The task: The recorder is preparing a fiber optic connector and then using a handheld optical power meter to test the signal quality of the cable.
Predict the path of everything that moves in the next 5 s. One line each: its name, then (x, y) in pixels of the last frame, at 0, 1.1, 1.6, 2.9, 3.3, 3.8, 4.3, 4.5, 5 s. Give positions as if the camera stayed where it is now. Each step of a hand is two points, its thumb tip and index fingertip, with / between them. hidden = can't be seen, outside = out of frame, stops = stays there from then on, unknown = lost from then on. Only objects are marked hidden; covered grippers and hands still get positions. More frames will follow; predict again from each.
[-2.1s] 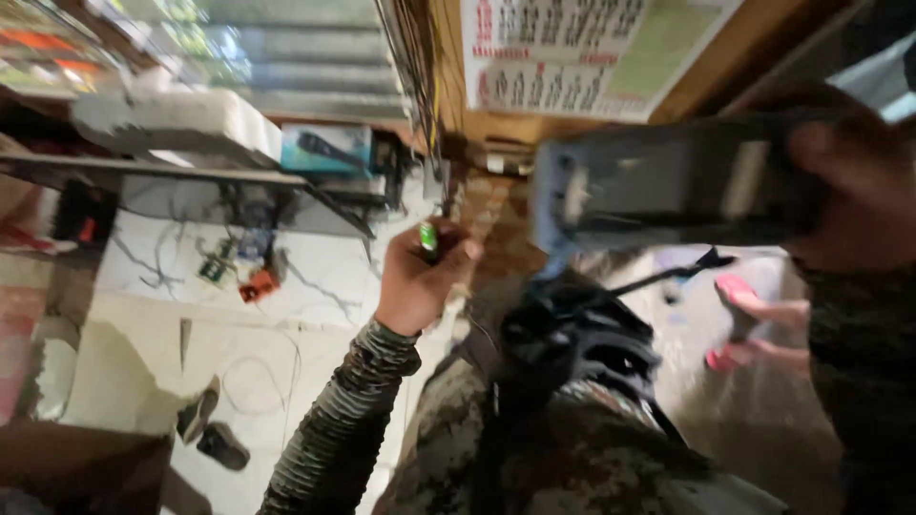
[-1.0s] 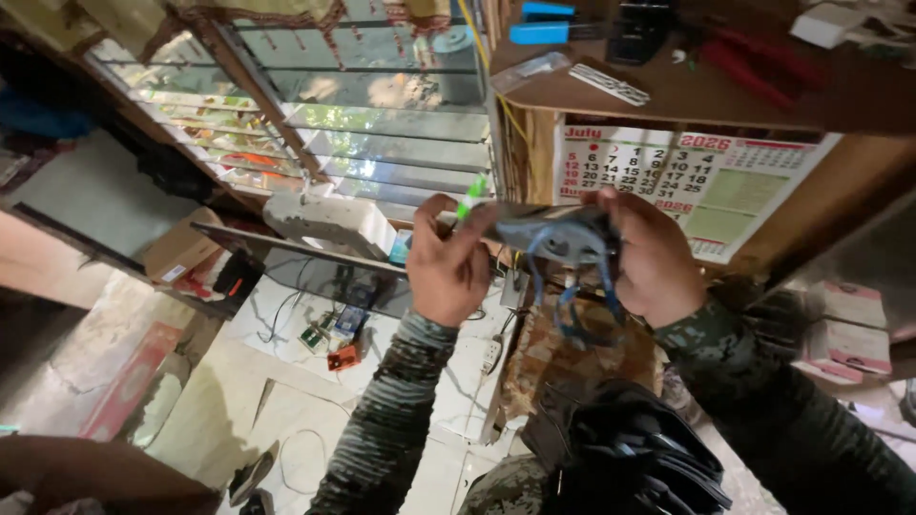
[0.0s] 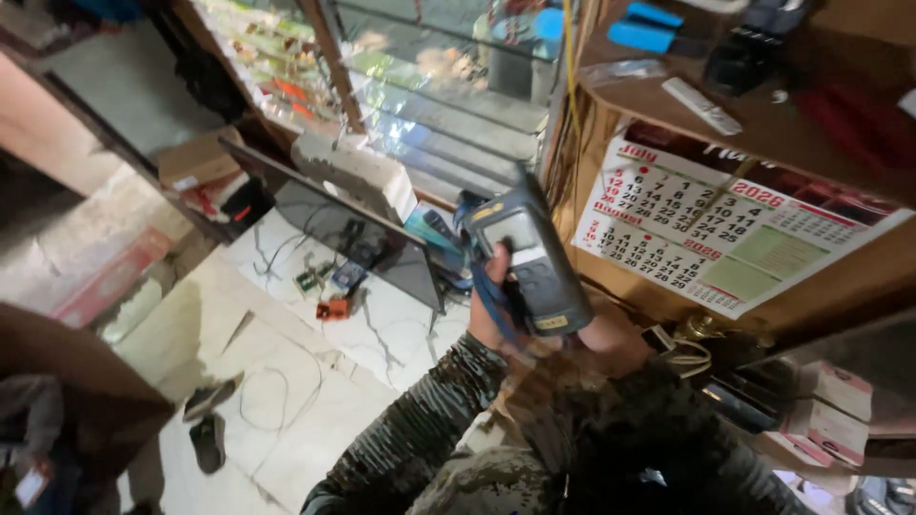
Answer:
gray handheld optical power meter: (527, 260) (494, 372) (532, 397) (551, 400) (514, 366) (510, 244) (549, 240) (553, 245) (550, 247)
fiber cable with green connector: hidden (577, 306) (565, 332) (579, 340) (518, 290) (499, 156) (543, 145) stops
left hand: (493, 252)/(526, 248) (477, 386)/(482, 347) (508, 419)/(511, 357) (521, 425)/(522, 367) (501, 388)/(493, 335) (496, 270)/(478, 221) (532, 267)/(500, 209) (536, 268)/(509, 210) (533, 267)/(515, 211)
right hand: (556, 294)/(533, 282) (613, 316)/(600, 305) (604, 329)/(588, 312) (610, 338)/(581, 330) (632, 330)/(633, 295) (690, 426)/(688, 416) (690, 438)/(683, 427) (684, 432)/(675, 420) (678, 425)/(669, 414)

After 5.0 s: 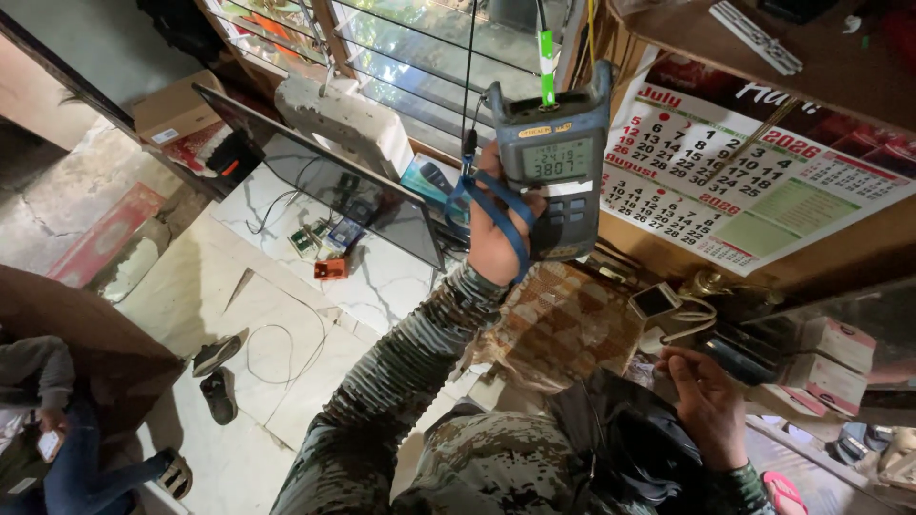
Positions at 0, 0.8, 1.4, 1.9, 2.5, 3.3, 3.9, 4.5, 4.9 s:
gray handheld optical power meter: (555, 175) (580, 224) (583, 249) (567, 254) (562, 264) (564, 265) (590, 267) (568, 286) (565, 288)
fiber cable with green connector: (547, 66) (584, 136) (591, 169) (567, 177) (567, 185) (564, 186) (592, 192) (561, 217) (559, 217)
left hand: (537, 196)/(518, 137) (561, 244)/(546, 184) (457, 422)/(458, 410) (456, 475)/(454, 467) (457, 487)/(467, 459) (457, 498)/(470, 464) outside/(446, 501) outside/(472, 485) (448, 513)/(462, 481)
right hand: (677, 361)/(668, 351) (587, 298)/(589, 244) (581, 306)/(579, 263) (574, 309)/(571, 268) (572, 322)/(569, 276) (570, 324)/(568, 282) (598, 317)/(594, 283) (579, 340)/(577, 306) (577, 340)/(575, 301)

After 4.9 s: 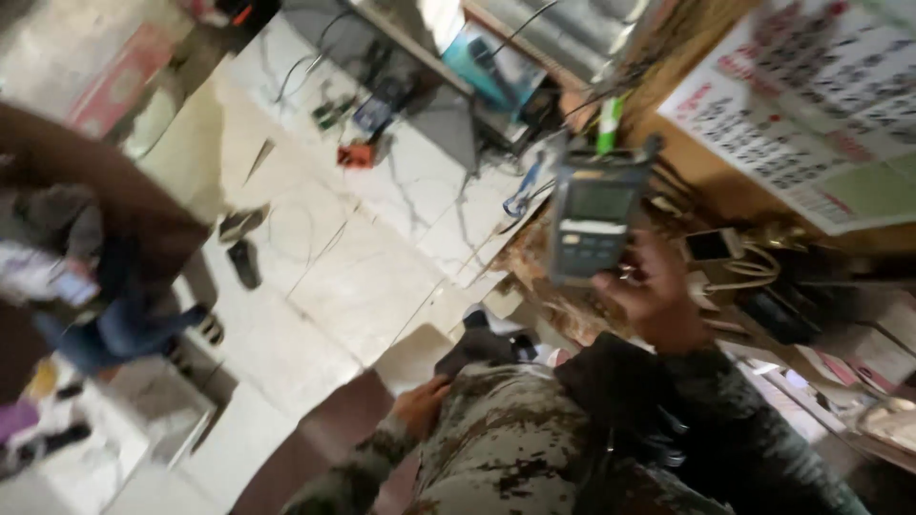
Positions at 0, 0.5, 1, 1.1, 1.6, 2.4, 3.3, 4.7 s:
gray handheld optical power meter: (595, 215) (558, 220) (548, 229) (549, 225) (567, 228) outside outside (573, 215)
fiber cable with green connector: (608, 124) (566, 132) (550, 142) (553, 136) (582, 137) hidden outside (583, 124)
right hand: (596, 275)/(604, 231) (572, 278)/(578, 234) (565, 290)/(570, 248) (563, 293)/(568, 250) (576, 296)/(580, 256) outside outside (572, 263)/(581, 227)

